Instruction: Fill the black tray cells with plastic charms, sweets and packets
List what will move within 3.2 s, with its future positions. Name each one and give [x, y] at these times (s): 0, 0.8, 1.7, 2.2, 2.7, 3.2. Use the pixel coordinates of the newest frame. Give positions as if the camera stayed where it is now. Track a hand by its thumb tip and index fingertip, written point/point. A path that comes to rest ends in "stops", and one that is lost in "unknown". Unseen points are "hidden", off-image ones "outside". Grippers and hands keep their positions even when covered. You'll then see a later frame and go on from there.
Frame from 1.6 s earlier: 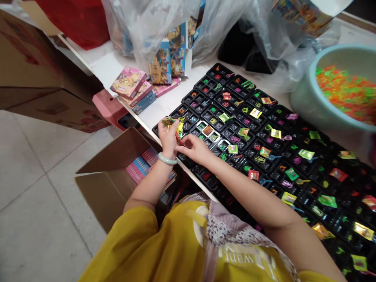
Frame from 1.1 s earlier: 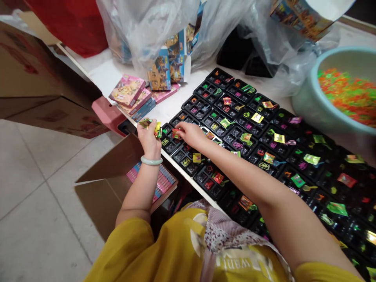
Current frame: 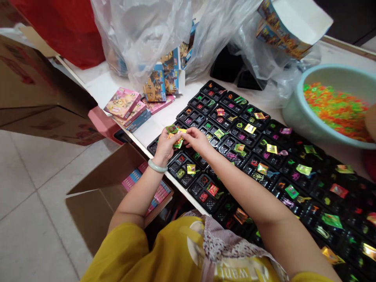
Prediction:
bunch of shiny foil packets: [173, 132] [177, 130] [190, 111] hidden hidden hidden
yellow foil packet: hidden hidden hidden [196, 102] [218, 87] [222, 79]
left hand: [183, 133]/[174, 128] [186, 135]/[182, 131] [197, 115]/[192, 111] [200, 104]/[196, 102] [205, 102]/[201, 99] [213, 104]/[210, 101]
right hand: [180, 135]/[184, 134] [180, 128]/[182, 127] [196, 111]/[198, 113] [205, 98]/[206, 99] [219, 86]/[219, 85] [222, 98]/[216, 101]

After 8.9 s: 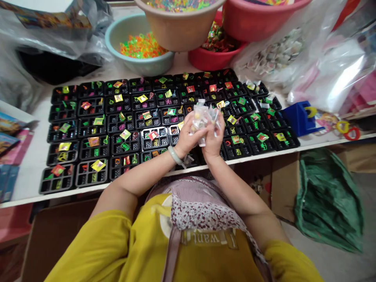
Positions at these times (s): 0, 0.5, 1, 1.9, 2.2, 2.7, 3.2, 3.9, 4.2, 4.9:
bunch of white wrapped sweets: [204, 119] [213, 113] [183, 93] [108, 118] [91, 113] [90, 116] [58, 101] [38, 127] [25, 128] [52, 154]
small handful of white wrapped sweets: hidden hidden hidden hidden hidden hidden hidden [112, 97] [129, 91] [161, 90]
left hand: [206, 129]/[202, 115] [215, 119]/[211, 111] [184, 103]/[182, 94] [110, 126]/[111, 120] [90, 119]/[93, 112] [85, 123]/[90, 119] [53, 106]/[55, 105] [48, 133]/[50, 130] [41, 133]/[41, 131] [54, 151]/[60, 145]

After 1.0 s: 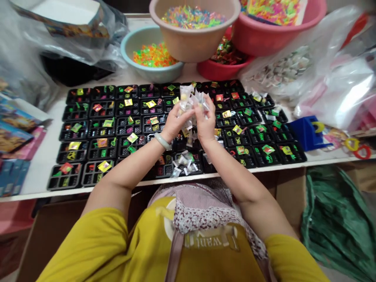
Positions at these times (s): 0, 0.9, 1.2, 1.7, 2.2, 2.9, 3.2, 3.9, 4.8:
bunch of white wrapped sweets: [192, 102] [118, 121] [103, 115] [101, 118] [73, 102] [52, 125] [41, 126] [64, 152] [51, 199]
small handful of white wrapped sweets: hidden hidden hidden hidden hidden [123, 100] [140, 96] [170, 97] hidden
left hand: [192, 112]/[190, 103] [120, 129]/[120, 123] [102, 122]/[104, 114] [97, 124]/[101, 120] [69, 106]/[70, 105] [61, 131]/[62, 128] [56, 131]/[55, 130] [67, 150]/[72, 145] [47, 199]/[56, 189]

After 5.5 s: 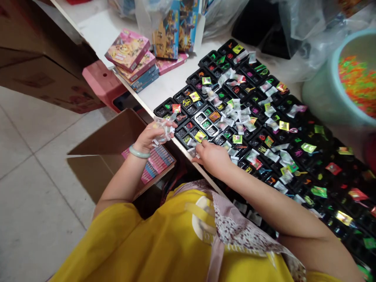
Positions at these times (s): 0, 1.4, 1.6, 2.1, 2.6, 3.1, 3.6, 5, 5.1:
bunch of white wrapped sweets: [164, 131] [148, 119] [142, 120] [159, 115] [161, 112] [175, 105] [159, 91] [143, 96] [142, 97]
left hand: [165, 131]/[169, 125] [156, 127]/[159, 119] [147, 120]/[152, 114] [166, 115]/[168, 112] [168, 102]/[168, 100] [188, 92]/[188, 93] [165, 76]/[165, 79] [142, 78]/[146, 85] [138, 80]/[143, 86]
right hand: [194, 159]/[199, 151] [166, 103]/[166, 104] [164, 105]/[165, 106] [166, 98]/[169, 101] [180, 114]/[181, 114] [183, 89]/[186, 88] [187, 83]/[187, 85] [197, 101]/[198, 102] [188, 98]/[190, 98]

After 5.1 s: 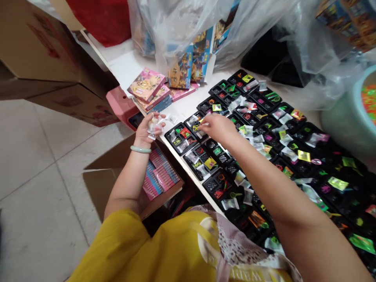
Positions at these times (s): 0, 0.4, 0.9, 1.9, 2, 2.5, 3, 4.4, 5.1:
bunch of white wrapped sweets: [156, 126] [151, 119] [158, 121] [159, 121] [159, 120] [156, 121] [172, 118] [230, 143] [205, 138]
left hand: [154, 113]/[158, 116] [160, 119]/[155, 116] [160, 123]/[160, 118] [160, 122]/[159, 120] [160, 121]/[159, 119] [159, 122]/[157, 119] [172, 120]/[171, 118] [249, 135]/[233, 132] [214, 125]/[211, 126]
right hand: [199, 126]/[200, 126] [172, 117]/[172, 115] [204, 102]/[204, 99] [224, 121]/[225, 117] [223, 127]/[223, 124] [236, 144]/[233, 142] [214, 142]/[213, 140] [243, 145]/[243, 149] [226, 146]/[224, 144]

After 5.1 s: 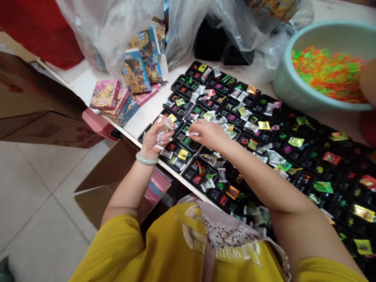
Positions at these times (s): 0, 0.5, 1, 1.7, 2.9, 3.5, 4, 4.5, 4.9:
bunch of white wrapped sweets: [164, 133] [166, 137] [197, 145] [242, 165] [341, 242] [351, 258] [309, 219] [277, 191] [184, 156]
left hand: [167, 119]/[167, 121] [169, 130]/[168, 127] [208, 138]/[200, 137] [257, 164]/[249, 156] outside/[342, 229] outside/[354, 250] unknown
right hand: [190, 136]/[189, 134] [180, 133]/[182, 129] [210, 141]/[212, 142] [306, 187]/[288, 181] [368, 271]/[357, 257] [345, 269]/[353, 274] unknown

